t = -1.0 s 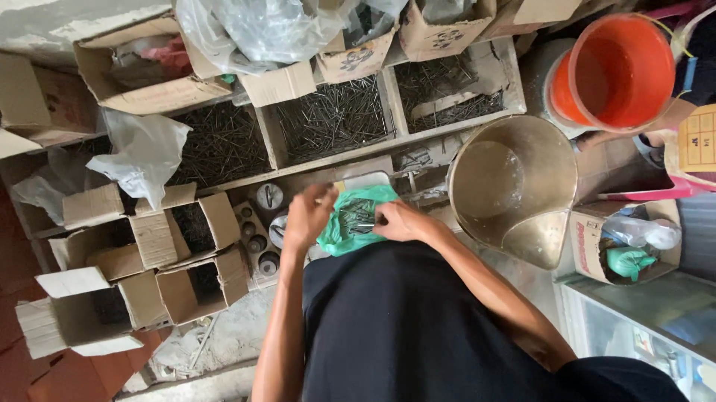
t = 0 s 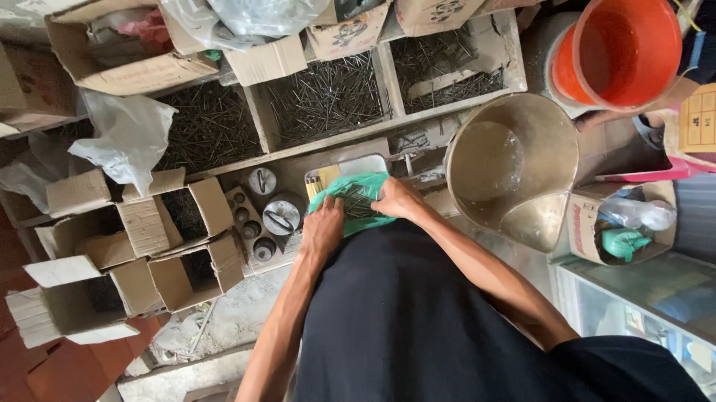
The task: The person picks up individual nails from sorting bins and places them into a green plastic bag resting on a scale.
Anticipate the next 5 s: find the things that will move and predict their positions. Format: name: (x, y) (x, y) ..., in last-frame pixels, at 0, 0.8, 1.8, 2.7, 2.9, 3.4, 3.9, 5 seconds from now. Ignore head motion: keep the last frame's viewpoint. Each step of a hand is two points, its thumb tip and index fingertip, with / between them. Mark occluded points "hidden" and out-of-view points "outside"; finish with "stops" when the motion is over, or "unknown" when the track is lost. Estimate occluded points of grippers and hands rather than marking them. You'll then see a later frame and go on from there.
steel nail: hidden hidden (362, 200) (365, 139) (360, 142) hidden hidden hidden
left hand: (340, 217)/(339, 208) (331, 220)/(338, 213) (330, 207)/(331, 200) (343, 229)/(330, 225) (333, 184)/(318, 180) (338, 211)/(347, 197) (346, 209)/(346, 202) (352, 220)/(349, 209)
right hand: (371, 206)/(383, 209) (362, 206)/(365, 197) (369, 207)/(371, 209) (368, 150)/(371, 150) (365, 154)/(365, 155) (340, 157)/(353, 143) (366, 213)/(371, 202) (370, 211)/(375, 209)

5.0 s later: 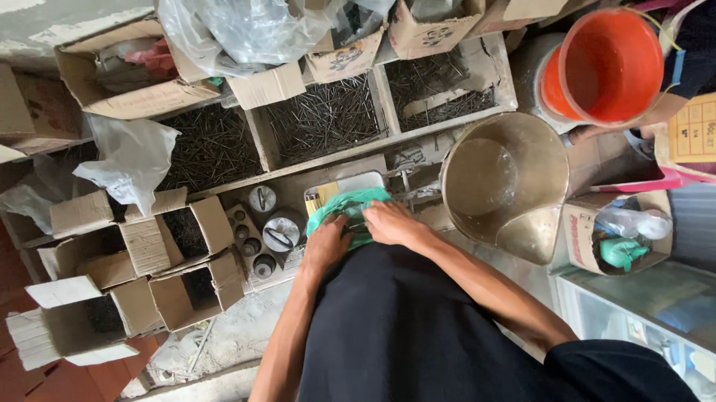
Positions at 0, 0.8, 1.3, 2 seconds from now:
small bunch of steel nails: hidden (353, 216) (323, 130) hidden
left hand: (350, 235)/(347, 224) (349, 223)/(349, 221) (326, 203)/(315, 182) (331, 211)/(332, 209)
right hand: (368, 227)/(373, 224) (362, 218)/(362, 221) (358, 172)/(366, 142) (359, 227)/(361, 219)

